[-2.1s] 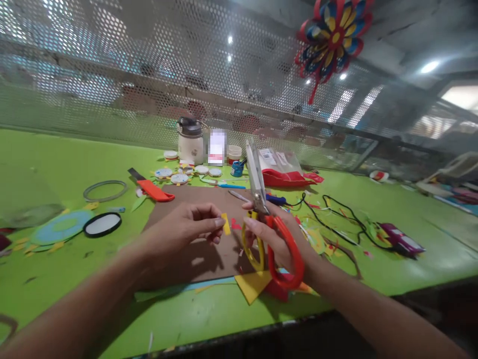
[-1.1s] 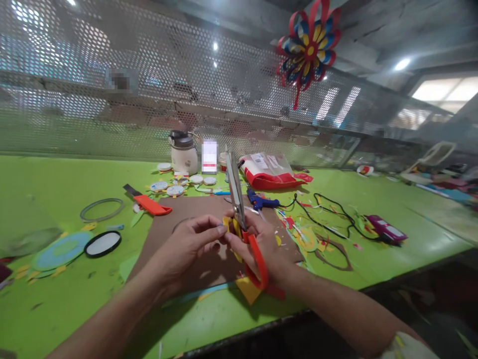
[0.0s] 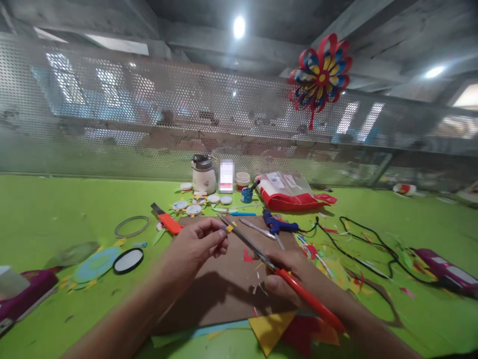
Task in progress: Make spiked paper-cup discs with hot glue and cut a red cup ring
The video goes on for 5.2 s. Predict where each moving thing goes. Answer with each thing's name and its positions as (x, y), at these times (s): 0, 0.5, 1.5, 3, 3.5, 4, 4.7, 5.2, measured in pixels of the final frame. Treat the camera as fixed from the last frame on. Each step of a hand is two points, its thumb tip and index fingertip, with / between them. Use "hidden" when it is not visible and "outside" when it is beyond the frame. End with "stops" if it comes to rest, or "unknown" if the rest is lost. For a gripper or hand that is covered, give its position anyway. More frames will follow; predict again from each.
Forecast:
scissors with red and yellow handles: (270, 264) (267, 268) (265, 268) (266, 264) (262, 251) (269, 239) (268, 243) (261, 252)
small yellow paper strip: (231, 226) (229, 233) (229, 232) (229, 235) (250, 270) (252, 259) (250, 261) (245, 262)
left hand: (233, 230)/(228, 234) (231, 231)/(231, 238) (231, 235)/(228, 244) (233, 235)/(230, 245) (263, 276)/(253, 293) (258, 272)/(255, 266) (257, 261)/(249, 259) (249, 260)/(242, 261)
right hand: (260, 280)/(258, 273) (255, 280)/(251, 274) (253, 281)/(250, 277) (255, 274)/(250, 268) (256, 271)/(246, 254) (258, 258)/(252, 240) (253, 259)/(251, 244) (251, 272)/(246, 247)

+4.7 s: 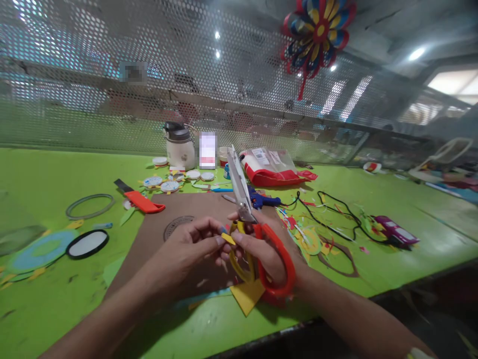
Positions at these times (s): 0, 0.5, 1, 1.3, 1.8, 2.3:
scissors with red and yellow handles: (248, 218) (241, 228) (246, 226) (251, 221) (212, 252) (244, 233)
small yellow paper strip: (228, 238) (223, 239) (226, 240) (228, 232) (214, 224) (201, 215)
left hand: (235, 238)/(227, 236) (227, 238)/(219, 238) (232, 238)/(221, 241) (232, 234)/(222, 231) (224, 239)/(220, 239) (207, 214)/(201, 221)
right hand: (231, 236)/(229, 221) (229, 249)/(224, 225) (233, 244)/(227, 225) (235, 239)/(232, 217) (225, 251)/(208, 229) (234, 242)/(227, 226)

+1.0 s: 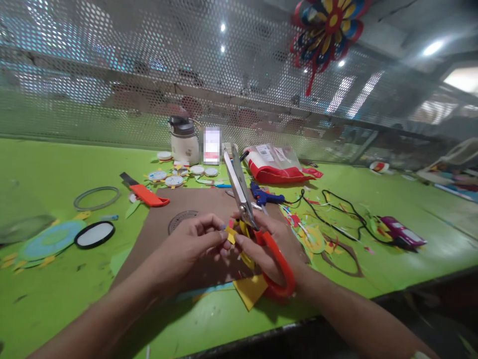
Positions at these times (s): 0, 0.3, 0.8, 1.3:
scissors with red and yellow handles: (250, 221) (256, 217) (217, 246) (248, 228)
small yellow paper strip: (231, 235) (232, 227) (219, 219) (206, 210)
left hand: (237, 233)/(226, 236) (237, 229)/(226, 226) (228, 234)/(225, 234) (212, 208)/(205, 215)
right hand: (238, 239)/(231, 220) (240, 234)/(237, 212) (229, 246)/(212, 224) (238, 237)/(231, 221)

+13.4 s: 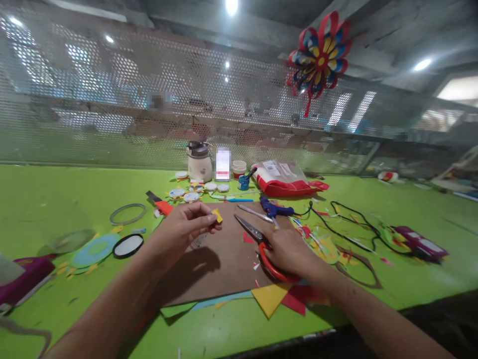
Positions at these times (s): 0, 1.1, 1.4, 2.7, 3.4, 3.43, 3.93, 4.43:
scissors with red and yellow handles: (263, 242) (241, 242) stops
small yellow paper strip: (217, 215) (235, 232) (236, 232) (99, 149) (116, 173) (120, 173) (202, 196) (212, 205)
small round yellow paper cutout: hidden hidden hidden hidden hidden hidden (294, 251) (259, 196)
left hand: (221, 218)/(214, 220) (243, 237)/(240, 235) (241, 235)/(239, 243) (128, 157)/(119, 161) (130, 170)/(133, 170) (131, 171)/(135, 171) (208, 205)/(205, 209) (226, 239)/(218, 253)
right hand: (266, 246)/(264, 242) (230, 231)/(238, 235) (233, 227)/(236, 232) (288, 237)/(293, 244) (283, 243)/(287, 251) (280, 243)/(285, 252) (289, 260)/(285, 244) (255, 202)/(255, 197)

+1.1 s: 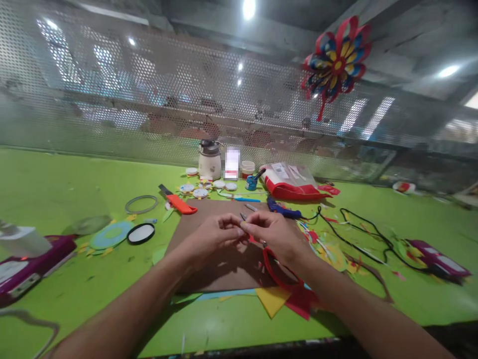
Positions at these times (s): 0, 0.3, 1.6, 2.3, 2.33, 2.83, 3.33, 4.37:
small yellow paper strip: (243, 227) (244, 227) (126, 139) (136, 164) (139, 164) (213, 191) (221, 201) (240, 223)
small round yellow paper cutout: hidden hidden hidden hidden hidden (299, 253) (267, 197) hidden
left hand: (251, 233)/(247, 231) (249, 231)/(246, 238) (150, 148)/(141, 151) (148, 161)/(150, 162) (149, 162)/(152, 163) (218, 200)/(214, 203) (233, 234)/(224, 247) unknown
right hand: (239, 226)/(246, 231) (242, 222)/(244, 228) (294, 239)/(299, 246) (288, 244)/(292, 253) (286, 245)/(290, 254) (294, 262)/(291, 246) (263, 202)/(263, 197) (249, 226)/(246, 229)

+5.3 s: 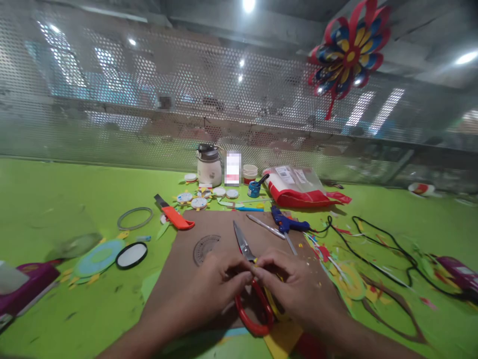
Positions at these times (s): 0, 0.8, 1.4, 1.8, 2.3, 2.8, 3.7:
right hand: (254, 267)/(252, 277) (255, 272)/(256, 287) (254, 272)/(257, 287) (254, 273)/(258, 290) (255, 276)/(257, 292) (258, 270)/(257, 287) (262, 265)/(260, 279)

